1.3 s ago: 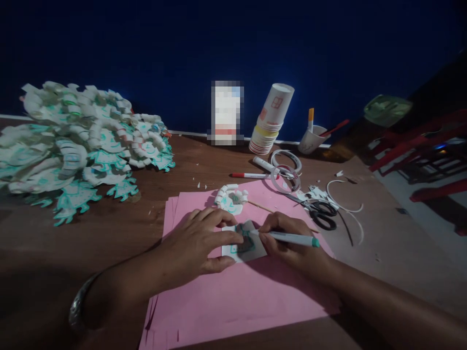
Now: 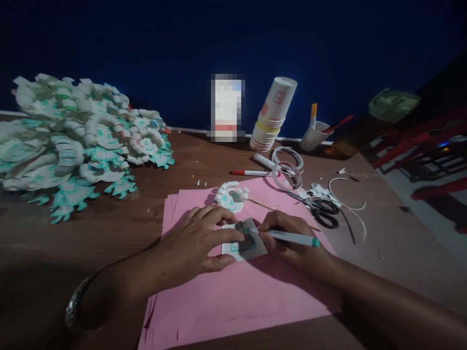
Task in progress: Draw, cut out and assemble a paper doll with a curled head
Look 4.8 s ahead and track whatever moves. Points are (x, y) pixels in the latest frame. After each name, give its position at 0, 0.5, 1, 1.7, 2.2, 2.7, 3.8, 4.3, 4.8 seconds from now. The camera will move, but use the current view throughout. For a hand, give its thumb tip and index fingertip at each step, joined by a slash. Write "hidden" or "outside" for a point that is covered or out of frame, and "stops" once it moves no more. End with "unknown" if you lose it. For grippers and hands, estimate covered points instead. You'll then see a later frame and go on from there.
white marker with teal end: (287, 236) (289, 238) (293, 239) (293, 240) (295, 241) (293, 240) (289, 237) (292, 229) (299, 224)
right hand: (260, 235)/(263, 236) (262, 236)/(264, 237) (267, 235)/(272, 241) (270, 238)/(272, 243) (271, 240)/(275, 245) (268, 240)/(271, 245) (265, 235)/(266, 241) (267, 228)/(270, 235) (275, 220)/(277, 224)

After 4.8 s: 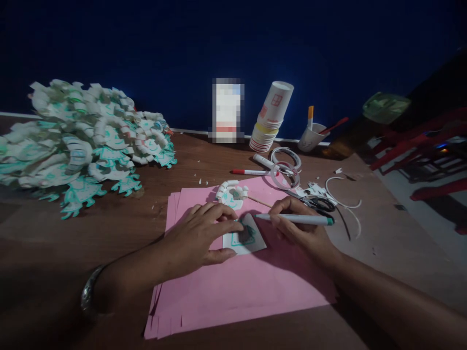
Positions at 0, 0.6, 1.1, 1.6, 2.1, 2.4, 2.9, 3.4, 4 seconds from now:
white marker with teal end: (296, 219) (289, 242) (269, 236) (268, 239) stops
small white paper piece with teal drawing: (244, 235) (243, 237) (238, 240) stops
right hand: (273, 215)/(275, 219) (257, 238)/(260, 237) (244, 234)/(247, 234) (244, 235)/(245, 236) (244, 237)/(243, 236) (242, 238)/(243, 236) (240, 239)/(241, 239) (237, 244)/(238, 245) (239, 241)/(241, 244)

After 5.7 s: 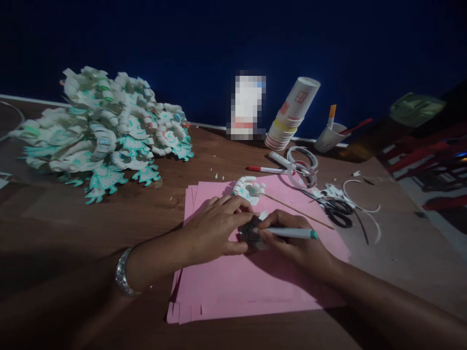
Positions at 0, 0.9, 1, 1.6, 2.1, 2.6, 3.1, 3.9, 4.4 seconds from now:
white marker with teal end: (287, 232) (288, 233) (288, 234) (289, 231) (288, 232) (297, 246) (302, 254) stops
left hand: (248, 245)/(251, 229) (248, 245)/(252, 226) (247, 245)/(252, 227) (246, 244)/(250, 228) (246, 245)/(251, 228) (249, 245)/(263, 217) stops
right hand: (260, 232)/(262, 233) (263, 230)/(264, 233) (263, 231)/(265, 233) (263, 228)/(266, 233) (262, 229)/(266, 234) (273, 242)/(275, 245) (274, 248)/(276, 250) (271, 251)/(272, 249) (273, 252)/(273, 252)

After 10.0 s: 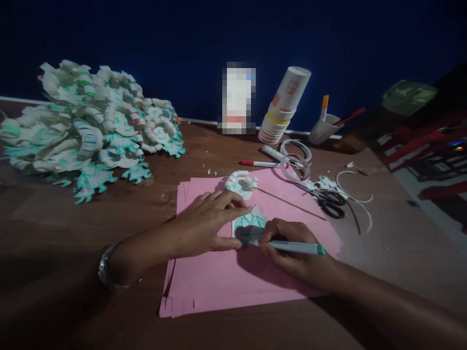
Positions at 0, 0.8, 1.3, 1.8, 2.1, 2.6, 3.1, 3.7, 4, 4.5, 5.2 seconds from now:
white marker with teal end: (288, 246) (291, 247) (298, 242) (297, 243) (298, 242) (299, 242) stops
right hand: (263, 246)/(267, 250) (266, 246)/(270, 250) (272, 240)/(274, 242) (272, 240)/(274, 242) (272, 241)/(274, 245) (277, 246)/(277, 247) (278, 245)/(279, 248) (274, 236)/(279, 241) (274, 238)/(275, 241) (274, 240)/(278, 245) (276, 239)/(280, 243)

